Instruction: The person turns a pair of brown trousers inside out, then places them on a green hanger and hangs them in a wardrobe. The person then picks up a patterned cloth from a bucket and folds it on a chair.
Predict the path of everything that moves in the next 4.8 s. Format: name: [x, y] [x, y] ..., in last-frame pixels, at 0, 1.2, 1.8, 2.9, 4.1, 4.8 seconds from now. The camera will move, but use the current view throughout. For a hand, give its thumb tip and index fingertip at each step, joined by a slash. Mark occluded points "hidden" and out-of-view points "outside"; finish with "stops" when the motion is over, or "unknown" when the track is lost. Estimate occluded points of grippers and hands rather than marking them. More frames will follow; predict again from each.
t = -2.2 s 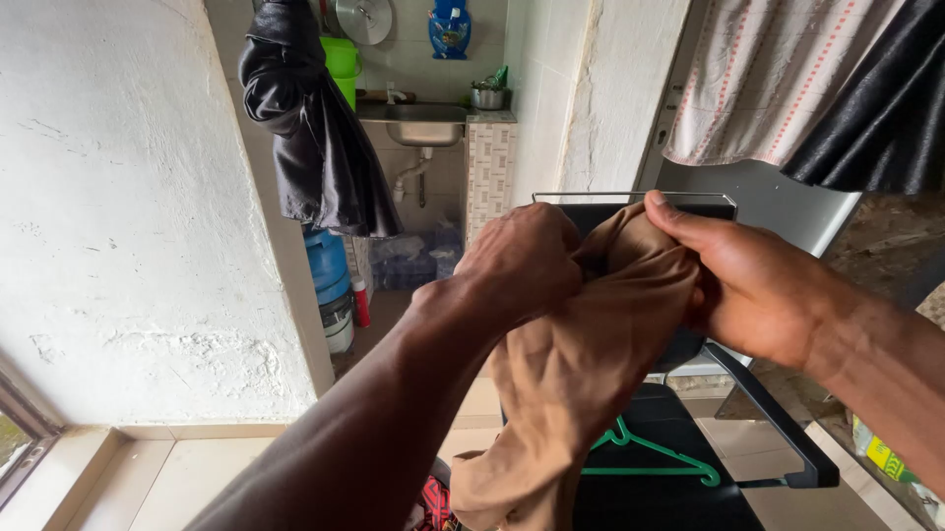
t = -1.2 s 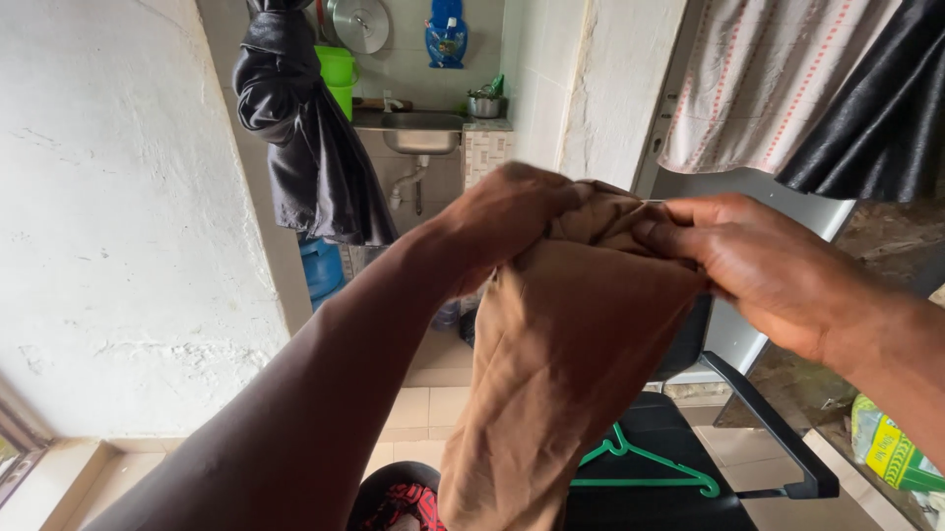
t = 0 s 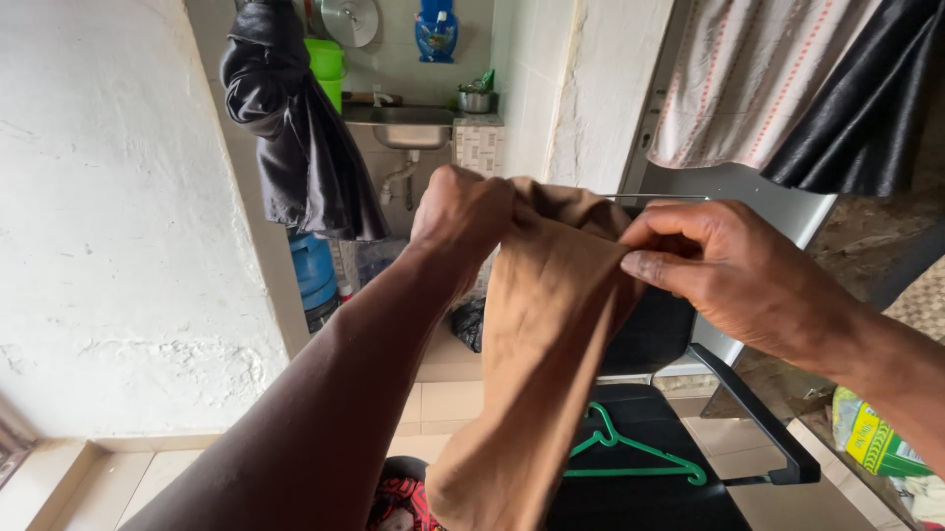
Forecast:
brown trousers: [539, 347] [556, 343] [547, 341] [552, 359] [545, 344] [563, 367]
left hand: [517, 200]/[508, 227] [559, 182]/[536, 190] [599, 156]/[592, 204] [575, 174]/[584, 221] [537, 170]/[552, 193] [571, 188]/[583, 189]
right hand: [625, 277]/[615, 281] [669, 240]/[670, 233] [640, 242]/[642, 253] [629, 264]/[598, 211] [627, 271]/[627, 243] [651, 227]/[643, 215]

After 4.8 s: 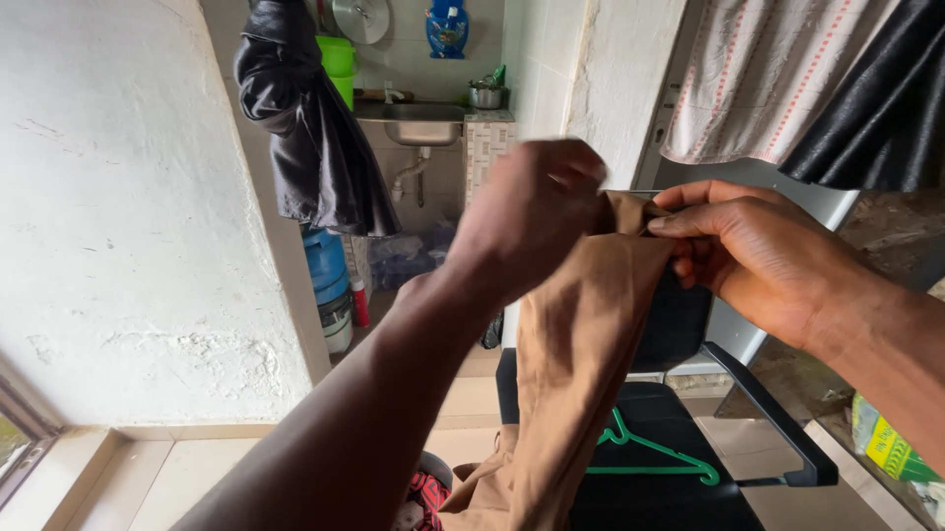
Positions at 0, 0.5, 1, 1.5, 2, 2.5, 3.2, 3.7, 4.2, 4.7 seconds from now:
brown trousers: [573, 361] [564, 368] [556, 360] [557, 372] [558, 373] [526, 367] [544, 353] [560, 374] [543, 348] [551, 367]
left hand: [582, 183]/[595, 184] [597, 252]/[578, 261] [592, 177]/[571, 196] [573, 244]/[518, 267] [530, 265]/[517, 274] [510, 208]/[527, 217] [548, 176]/[562, 205] [571, 242]/[581, 236] [564, 164]/[559, 176] [505, 212]/[491, 218]
right hand: [664, 222]/[656, 210] [660, 239]/[654, 231] [653, 253]/[634, 246] [636, 255]/[630, 251] [665, 262]/[639, 249] [640, 263]/[653, 287] [612, 245]/[615, 262] [664, 192]/[642, 205] [593, 278]/[576, 260] [640, 299]/[657, 297]

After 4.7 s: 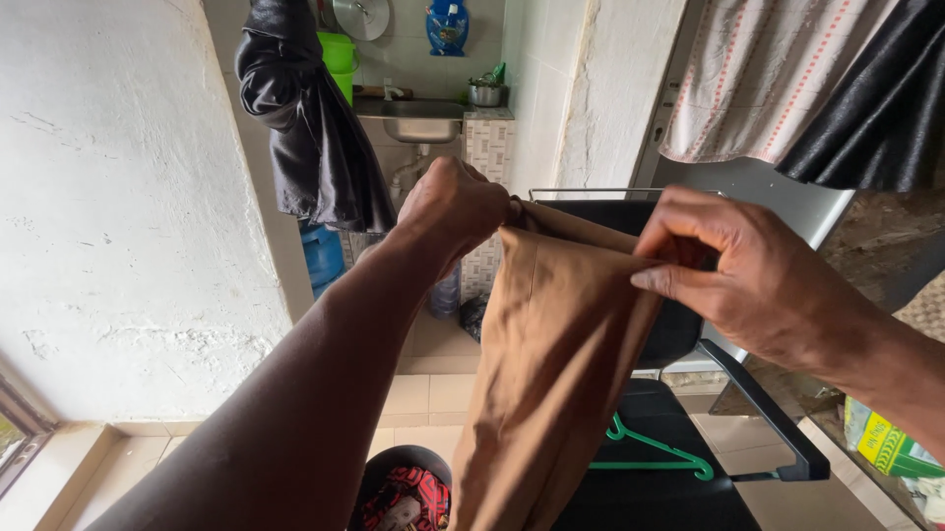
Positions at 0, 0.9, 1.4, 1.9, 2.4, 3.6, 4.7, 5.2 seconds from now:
brown trousers: [549, 361] [562, 361] [566, 364] [559, 357] [564, 358] [600, 357] [624, 362] [569, 348]
left hand: [504, 208]/[491, 214] [585, 199]/[584, 236] [581, 238]/[547, 243] [570, 197]/[574, 236] [651, 250]/[630, 229] [623, 209]/[592, 212] [590, 259]/[606, 249] [591, 171]/[601, 208]
right hand: [637, 293]/[654, 292] [662, 251]/[686, 227] [672, 220]/[661, 246] [610, 297]/[604, 260] [650, 194]/[647, 195] [670, 189]/[647, 219] [705, 196]/[673, 219] [628, 246]/[609, 258]

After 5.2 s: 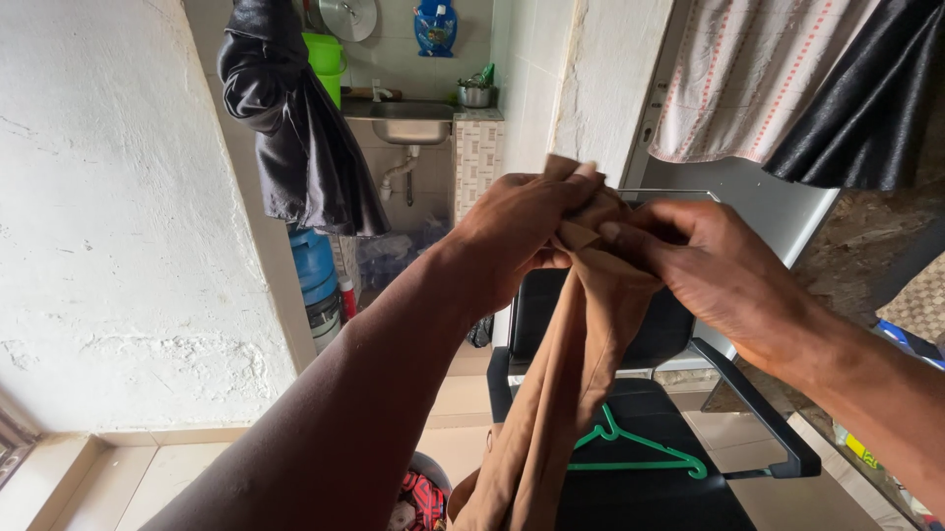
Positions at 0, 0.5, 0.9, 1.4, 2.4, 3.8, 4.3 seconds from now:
brown trousers: [569, 354] [587, 347] [570, 351] [542, 355] [550, 343] [590, 346] [588, 350]
left hand: [590, 173]/[600, 211] [551, 222]/[552, 228] [557, 198]/[562, 211] [556, 182]/[564, 200] [524, 187]/[523, 203] [607, 211]/[592, 216] [590, 211]/[572, 223]
right hand: [628, 250]/[609, 262] [695, 191]/[704, 202] [687, 203]/[688, 209] [643, 298]/[613, 264] [641, 300]/[633, 271] [685, 240]/[697, 233] [668, 234]/[679, 216]

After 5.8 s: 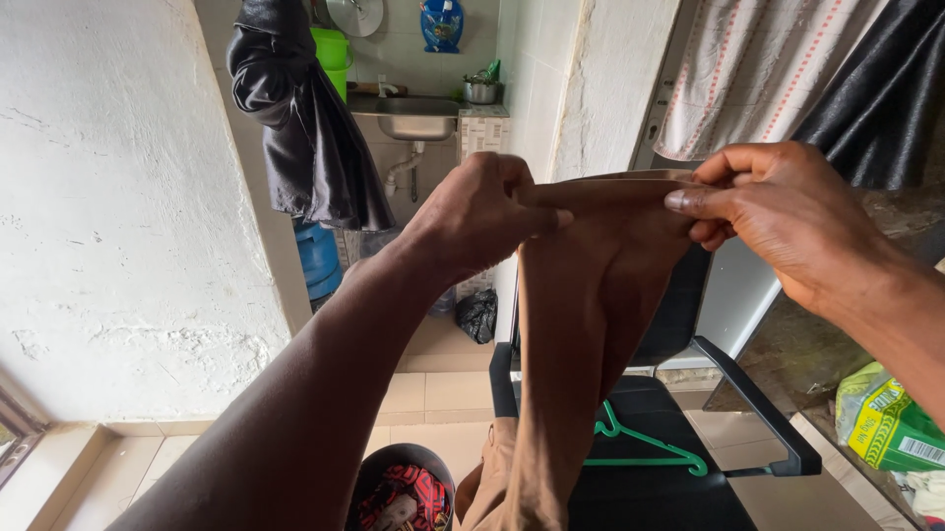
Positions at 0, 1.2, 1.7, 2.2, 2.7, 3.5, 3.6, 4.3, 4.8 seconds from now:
brown trousers: [573, 339] [542, 383] [573, 362] [522, 367] [586, 348] [580, 372] [593, 365] [550, 375] [594, 347]
left hand: [556, 223]/[528, 220] [604, 224]/[605, 252] [578, 301]/[586, 296] [578, 227]/[579, 233] [575, 334]/[574, 304] [619, 242]/[616, 250] [591, 302]/[588, 288] [613, 221]/[604, 230] [531, 277]/[530, 263]
right hand: [679, 204]/[683, 203] [592, 295]/[596, 326] [656, 207]/[644, 217] [583, 292]/[600, 267] [665, 204]/[655, 206] [631, 285]/[629, 305] [654, 267]/[650, 280] [598, 323]/[589, 205] [659, 226]/[651, 227]

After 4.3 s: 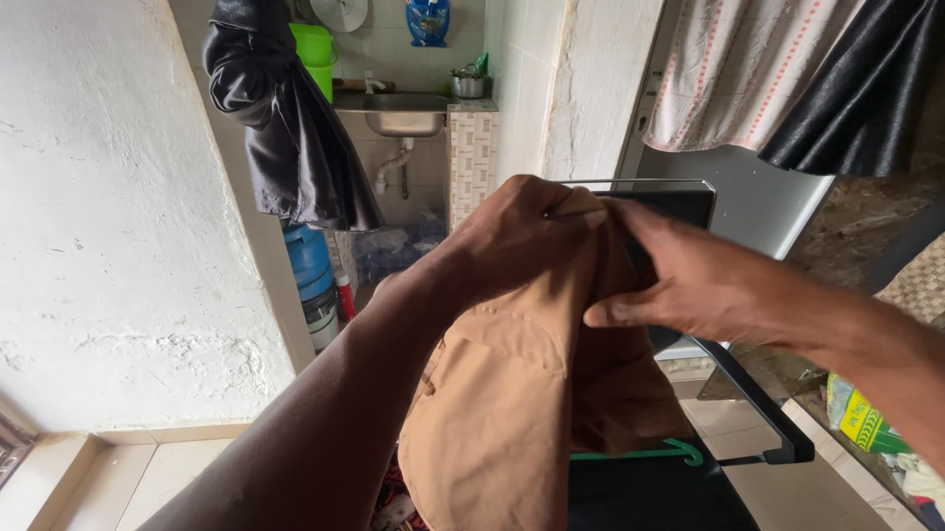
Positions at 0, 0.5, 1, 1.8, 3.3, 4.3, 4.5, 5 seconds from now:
brown trousers: [539, 376] [584, 346] [515, 354] [540, 337] [472, 448] outside outside outside
left hand: [600, 217]/[592, 226] [518, 276]/[518, 261] [543, 207]/[548, 200] [413, 256]/[428, 345] [445, 301]/[502, 298] unknown
right hand: [587, 321]/[576, 200] [648, 220]/[640, 221] [623, 238]/[624, 181] [612, 229]/[585, 200] [562, 275]/[568, 257] outside outside unknown

